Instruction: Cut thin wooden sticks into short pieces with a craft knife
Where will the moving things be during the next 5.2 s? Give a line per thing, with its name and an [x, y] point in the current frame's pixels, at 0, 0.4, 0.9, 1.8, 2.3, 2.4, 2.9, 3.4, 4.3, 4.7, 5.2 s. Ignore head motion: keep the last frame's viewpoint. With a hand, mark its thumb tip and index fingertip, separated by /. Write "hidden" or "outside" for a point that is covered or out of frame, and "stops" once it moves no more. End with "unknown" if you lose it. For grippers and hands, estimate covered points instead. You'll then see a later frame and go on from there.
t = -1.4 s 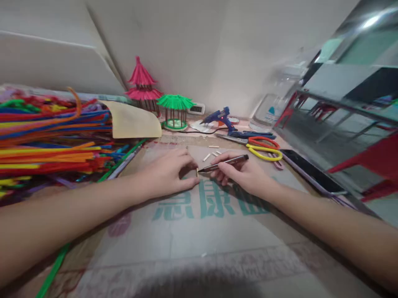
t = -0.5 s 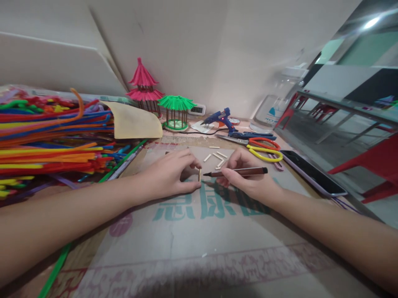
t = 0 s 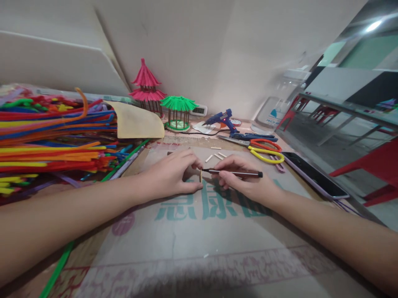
brown marker pen: [233, 173] [233, 175] [232, 175] [234, 165] [228, 168] [228, 168] [229, 168] [229, 167] [228, 168] stops
left hand: [198, 184]/[196, 173] [199, 184]/[198, 172] [199, 183]/[198, 172] [196, 173]/[197, 175] [195, 185]/[202, 186] stops
right hand: [218, 175]/[217, 172] [216, 177]/[216, 176] [216, 178]/[216, 177] [220, 168]/[222, 167] [216, 171]/[218, 169] [217, 171]/[218, 169] [217, 170]/[219, 169] [218, 170]/[218, 168] [217, 171]/[217, 169] stops

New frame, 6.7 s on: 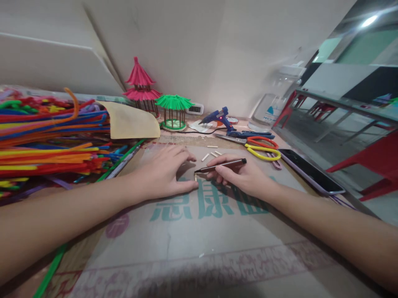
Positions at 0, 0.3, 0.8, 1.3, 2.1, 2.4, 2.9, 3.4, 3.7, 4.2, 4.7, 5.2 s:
left hand: [197, 183]/[194, 165] [196, 182]/[192, 173] [196, 182]/[193, 174] [195, 183]/[193, 174] [196, 182]/[194, 174] [197, 183]/[195, 174] [190, 172]/[196, 176] stops
right hand: [212, 170]/[207, 168] [213, 169]/[208, 168] [213, 169]/[207, 168] [213, 171]/[207, 169] [212, 171]/[208, 171] [212, 170]/[209, 170] [212, 171]/[210, 171] [212, 171]/[208, 171] [212, 173]/[208, 174] [212, 174]/[209, 175] [212, 177]/[210, 177] [212, 174]/[209, 173]

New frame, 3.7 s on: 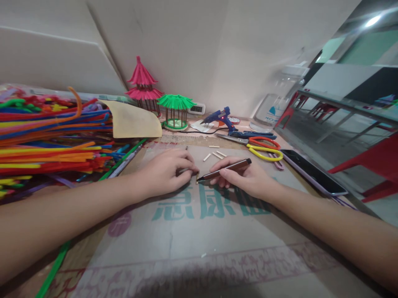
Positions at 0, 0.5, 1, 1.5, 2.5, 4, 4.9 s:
left hand: [192, 172]/[198, 175] [191, 171]/[198, 175] [191, 172]/[198, 175] [190, 171]/[197, 176] [191, 171]/[196, 176] [196, 181]/[197, 174] [188, 170]/[195, 175]

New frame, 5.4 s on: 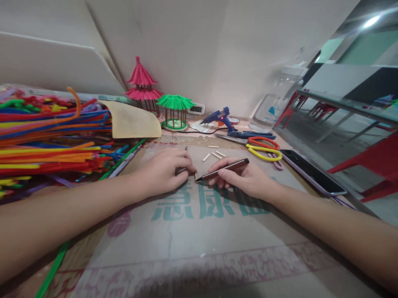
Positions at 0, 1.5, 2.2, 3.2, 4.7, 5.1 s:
left hand: [188, 170]/[194, 175] [188, 170]/[193, 175] [187, 170]/[193, 176] [190, 170]/[194, 173] [195, 183]/[199, 175] [195, 183]/[199, 175]

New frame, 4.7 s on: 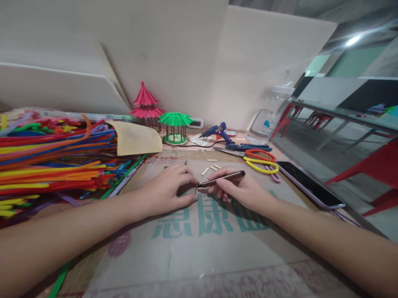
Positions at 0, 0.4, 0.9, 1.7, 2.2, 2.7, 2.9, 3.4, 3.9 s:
left hand: [195, 197]/[199, 190] [195, 197]/[199, 189] [196, 196]/[200, 187] [191, 189]/[198, 185] stops

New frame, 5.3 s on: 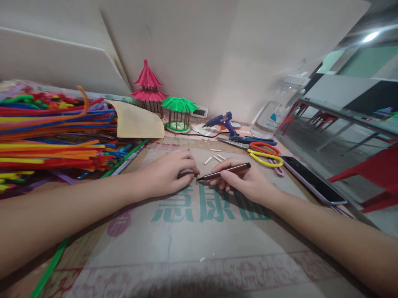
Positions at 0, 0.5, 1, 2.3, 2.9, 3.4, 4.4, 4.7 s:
left hand: [193, 175]/[197, 178] [193, 175]/[200, 177] [192, 175]/[198, 177] [198, 184]/[198, 184] stops

